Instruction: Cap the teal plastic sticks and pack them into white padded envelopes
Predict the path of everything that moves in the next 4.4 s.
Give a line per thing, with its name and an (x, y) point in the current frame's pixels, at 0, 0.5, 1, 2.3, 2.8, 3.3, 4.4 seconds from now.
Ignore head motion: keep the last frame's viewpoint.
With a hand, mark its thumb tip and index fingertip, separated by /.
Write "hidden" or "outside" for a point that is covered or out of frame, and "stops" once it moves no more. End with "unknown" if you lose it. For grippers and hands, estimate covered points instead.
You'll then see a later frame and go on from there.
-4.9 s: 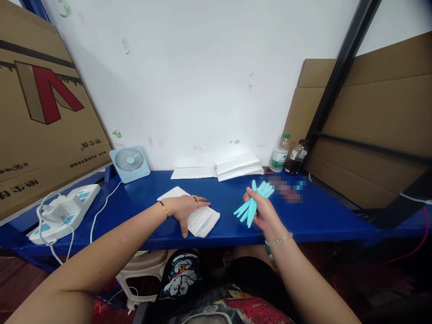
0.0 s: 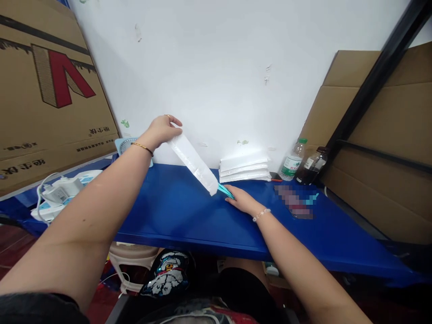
white padded envelope: (192, 162) (179, 182) stops
bunch of teal plastic sticks: (225, 191) (218, 203) (225, 204) stops
left hand: (180, 135)/(179, 128) (159, 172)/(155, 169) (224, 200)/(223, 198) (220, 196)/(218, 192) (219, 192)/(215, 189) (224, 192)/(223, 189) (215, 187)/(213, 188)
right hand: (227, 199)/(221, 188) (224, 204)/(219, 194) (235, 200)/(236, 199) (238, 198)/(239, 197) (248, 191)/(250, 191) (253, 208)/(254, 205) (240, 196)/(240, 195)

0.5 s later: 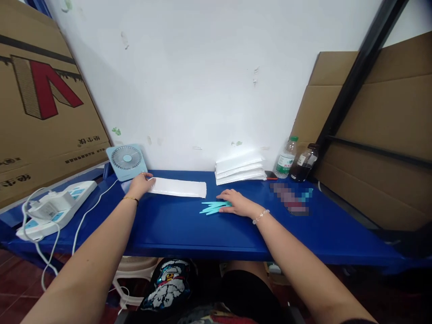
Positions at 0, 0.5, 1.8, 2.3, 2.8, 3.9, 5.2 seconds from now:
bunch of teal plastic sticks: (215, 207) (223, 207) (221, 207) (221, 207) (221, 207) (221, 207) (223, 194)
left hand: (155, 179)/(151, 176) (222, 203)/(221, 200) (218, 199)/(216, 195) (216, 194)/(213, 192) (222, 194)/(221, 192) (212, 190)/(210, 191) (221, 198)/(219, 199)
right hand: (222, 207)/(217, 197) (233, 202)/(234, 200) (235, 199)/(237, 199) (245, 192)/(248, 192) (252, 208)/(252, 206) (238, 198)/(238, 196) (232, 199)/(234, 200)

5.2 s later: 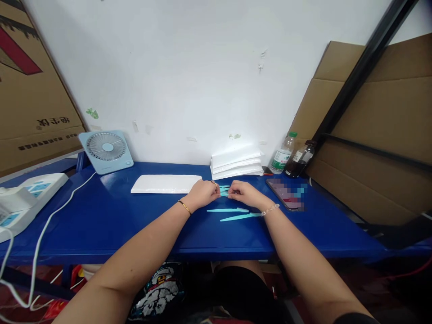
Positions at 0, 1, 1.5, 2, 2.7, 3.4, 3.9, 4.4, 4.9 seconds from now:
bunch of teal plastic sticks: (224, 192) (226, 191) (214, 190) (225, 192) (221, 192) stops
left hand: (219, 195)/(216, 196) (218, 195)/(214, 197) (238, 219)/(232, 210) (216, 196)/(216, 199) (209, 187)/(208, 189) (213, 184)/(212, 188) (213, 186)/(212, 189) (218, 202)/(216, 202) (211, 191)/(209, 195)
right hand: (230, 197)/(232, 198) (241, 197)/(242, 198) (242, 198)/(244, 197) (238, 191)/(239, 195) (245, 179)/(244, 177) (243, 179)/(241, 177) (240, 179)/(239, 181) (236, 193)/(236, 195) (239, 198)/(240, 197)

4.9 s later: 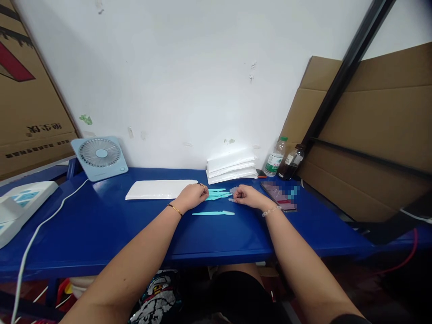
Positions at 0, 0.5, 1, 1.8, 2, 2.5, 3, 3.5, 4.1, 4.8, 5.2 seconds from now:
left hand: (207, 195)/(205, 198) (210, 190)/(208, 195) (210, 195)/(208, 199) (212, 200)/(211, 203) (215, 206)/(213, 207) (207, 198)/(206, 200) (210, 200)/(209, 204) (210, 197)/(209, 201) (213, 199)/(211, 202) (212, 200)/(211, 203) (215, 203)/(215, 205)

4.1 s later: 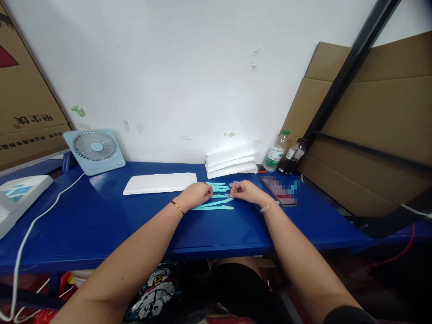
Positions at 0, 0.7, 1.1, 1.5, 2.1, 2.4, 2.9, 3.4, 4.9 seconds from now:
right hand: (233, 196)/(232, 197) (233, 196)/(232, 198) (230, 199)/(229, 200) (241, 186)/(241, 186) (239, 191)/(239, 194) (238, 192)/(237, 194) (237, 192)/(237, 194) (237, 192)/(236, 195) (229, 196)/(229, 193)

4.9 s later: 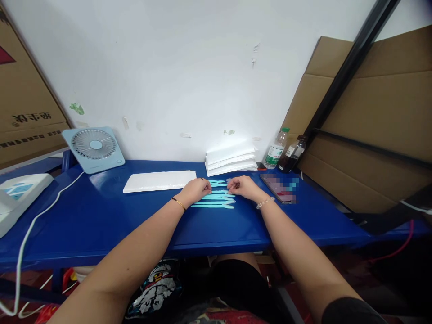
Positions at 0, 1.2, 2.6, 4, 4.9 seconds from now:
left hand: (210, 191)/(209, 193) (208, 190)/(208, 192) (214, 192)/(213, 188) (219, 208)/(218, 186) (186, 196)/(186, 168)
right hand: (229, 194)/(228, 190) (228, 193)/(230, 193) (228, 187)/(227, 188) (225, 194)/(223, 181) (228, 196)/(225, 191)

